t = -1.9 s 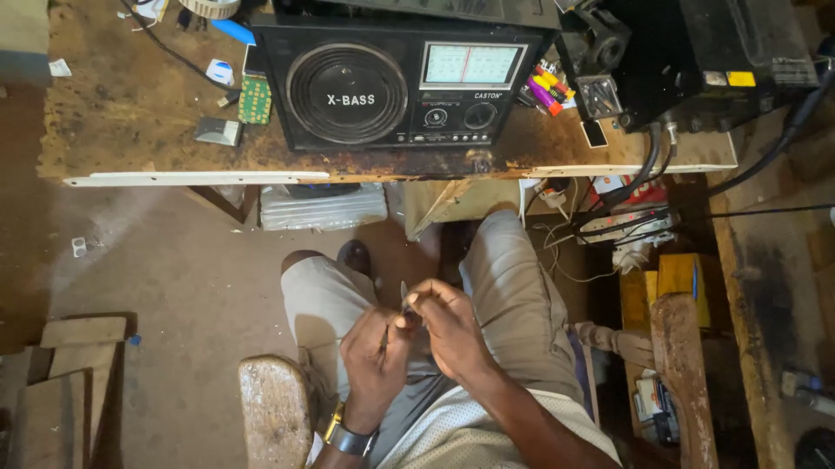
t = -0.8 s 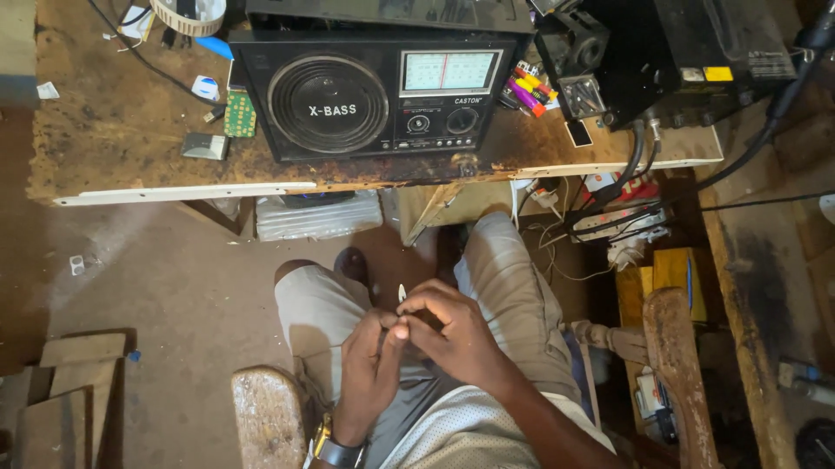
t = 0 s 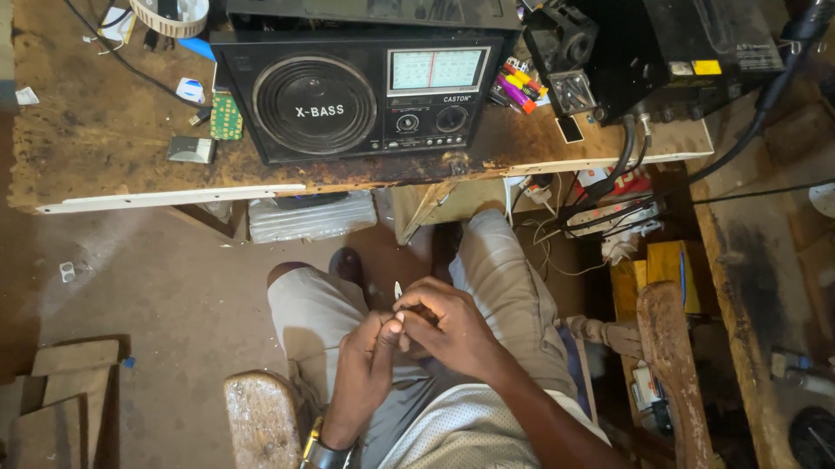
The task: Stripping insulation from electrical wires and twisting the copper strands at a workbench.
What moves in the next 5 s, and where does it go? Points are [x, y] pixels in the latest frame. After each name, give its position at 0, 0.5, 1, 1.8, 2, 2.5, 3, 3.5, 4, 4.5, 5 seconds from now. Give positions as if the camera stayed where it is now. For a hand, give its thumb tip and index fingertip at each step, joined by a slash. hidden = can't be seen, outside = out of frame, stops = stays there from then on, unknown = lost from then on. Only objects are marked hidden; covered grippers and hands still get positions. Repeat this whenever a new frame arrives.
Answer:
black cable with blue and red inner wires: [397, 317] [382, 317] [375, 311] [391, 297] [384, 297] [350, 305] [379, 308] [482, 314] [470, 349] [476, 362] [472, 362]
small metal razor blade: [398, 290] [376, 292] [394, 284] [420, 271] [548, 270] [741, 267] hidden hidden hidden hidden hidden
left hand: [395, 323]/[404, 345] [379, 324]/[384, 346] [368, 322]/[376, 336] [386, 320]/[388, 311] [382, 321]/[379, 316] [351, 315]/[354, 317] [383, 319]/[382, 329] [473, 332]/[475, 332] [467, 369]/[472, 378] [471, 382]/[468, 373] [463, 383]/[462, 381]
right hand: [401, 316]/[400, 314] [390, 304]/[385, 311] [384, 293]/[380, 301] [424, 296]/[417, 288] [519, 295]/[509, 287] [736, 279]/[747, 278] [777, 269]/[775, 273] [600, 290]/[571, 283] [487, 361]/[483, 337] [487, 370]/[491, 346] [482, 384]/[483, 379]

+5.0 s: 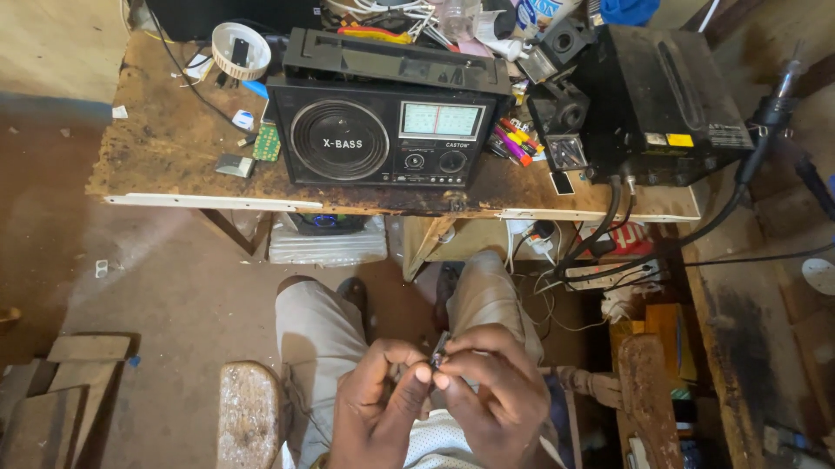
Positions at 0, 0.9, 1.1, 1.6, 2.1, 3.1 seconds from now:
black cable with blue and red inner wires: [437, 353] [444, 354] [444, 353] [454, 352] [453, 368] [415, 328]
left hand: [427, 370]/[429, 373] [432, 371]/[436, 360] [432, 372]/[438, 361] [424, 374]/[441, 357] [433, 374]/[438, 376] [401, 330]/[405, 356]
right hand: [441, 369]/[443, 367] [446, 364]/[448, 363] [449, 362]/[450, 364] [455, 362]/[452, 365] [451, 364]/[451, 358] [424, 335]/[422, 336]

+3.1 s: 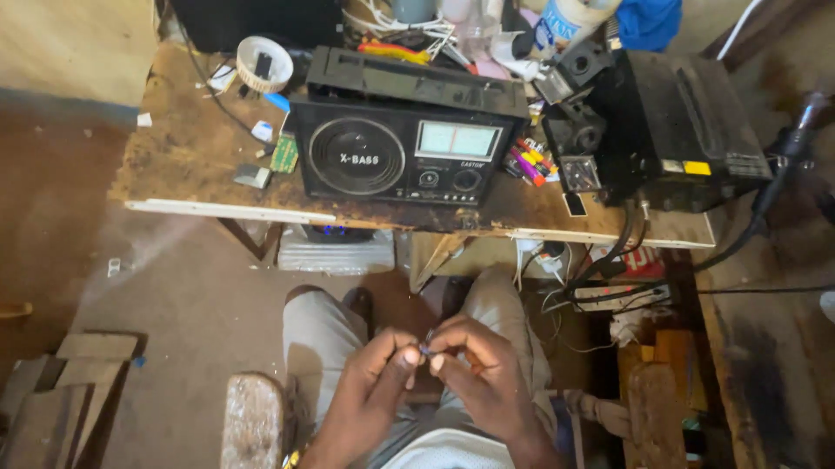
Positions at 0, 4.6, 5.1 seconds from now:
right hand: [434, 355]/[433, 355] [777, 360]/[777, 355] [722, 396]/[763, 394]

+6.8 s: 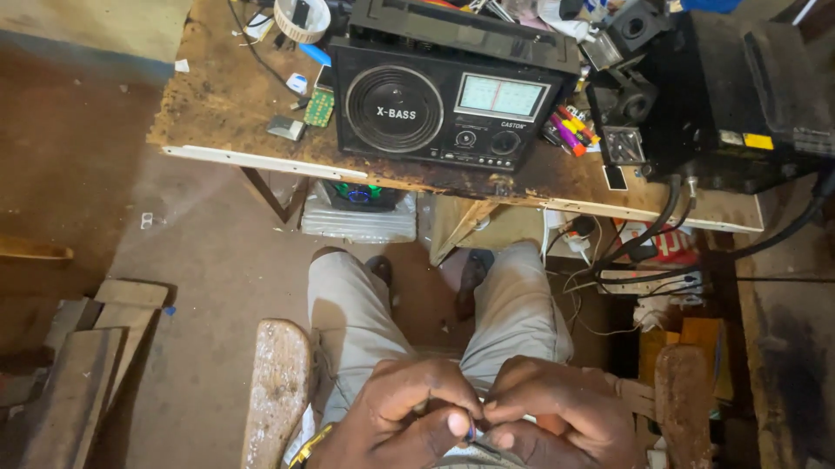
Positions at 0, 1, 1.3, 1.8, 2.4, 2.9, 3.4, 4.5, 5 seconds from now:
black cable with blue and red inner wires: [475, 438] [491, 427] [493, 444] [500, 455] [500, 456] [497, 456] [516, 445] hidden [506, 406]
small metal razor blade: hidden hidden hidden hidden hidden hidden [549, 435] [496, 384] [514, 390]
left hand: [466, 412]/[480, 417] [479, 402]/[488, 411] [478, 422]/[491, 423] [482, 434]/[498, 437] [495, 431]/[501, 436] [501, 425]/[504, 431] [485, 442]/[509, 436] [538, 433]/[506, 401] [513, 415]/[501, 410]
right hand: [495, 429]/[485, 408] [505, 430]/[500, 419] [510, 437]/[507, 410] [519, 448]/[509, 429] [526, 424]/[504, 440] [510, 448]/[508, 442] [552, 447]/[563, 395] [512, 399]/[495, 414] [522, 413]/[508, 411]

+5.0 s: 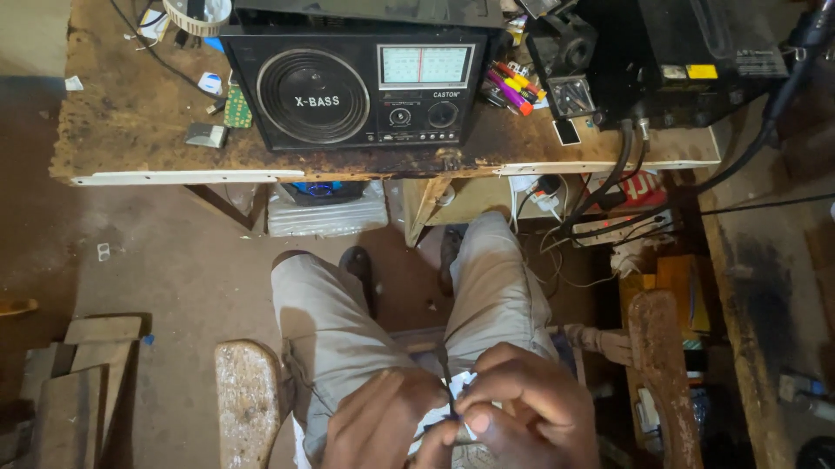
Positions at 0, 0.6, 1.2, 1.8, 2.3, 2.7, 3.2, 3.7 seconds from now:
black cable with blue and red inner wires: [451, 403] [456, 388] [460, 397] [455, 389] [456, 396] [463, 397] [451, 376] [470, 413]
small metal razor blade: [462, 383] [468, 373] [475, 381] [466, 377] [477, 379] [487, 372] [462, 375] [467, 382]
left hand: [448, 418]/[451, 405] [450, 408]/[448, 419] [473, 419]/[470, 437] [460, 411]/[452, 420] [451, 404]/[453, 408] [444, 405]/[452, 415] [448, 412]/[451, 401] [462, 418]/[464, 430]
right hand: [469, 408]/[459, 404] [466, 408]/[460, 393] [493, 410]/[482, 408] [464, 408]/[468, 396] [473, 410]/[474, 392] [483, 405]/[481, 388] [451, 397]/[460, 393] [486, 402]/[474, 404]

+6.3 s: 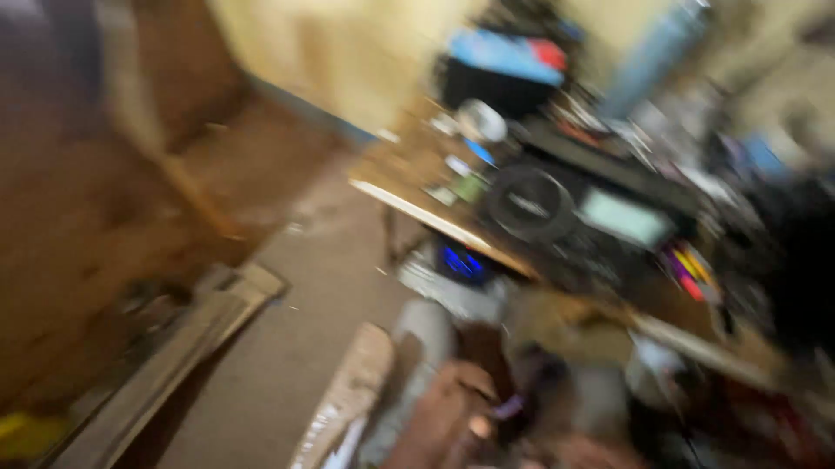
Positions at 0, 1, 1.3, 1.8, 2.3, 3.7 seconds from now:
black cable with blue and red inner wires: [509, 408] [511, 377] [507, 376] [508, 377] [507, 375] [509, 367]
left hand: [479, 427]/[495, 412] [497, 376]/[496, 387] [496, 376]/[494, 392] [496, 380]/[490, 388] [496, 379]/[491, 386] [495, 363]/[500, 391]
right hand: [499, 443]/[510, 430] [527, 391]/[532, 379] [516, 384]/[520, 375] [517, 391]/[522, 374] [513, 391]/[513, 367] [518, 385]/[520, 382]

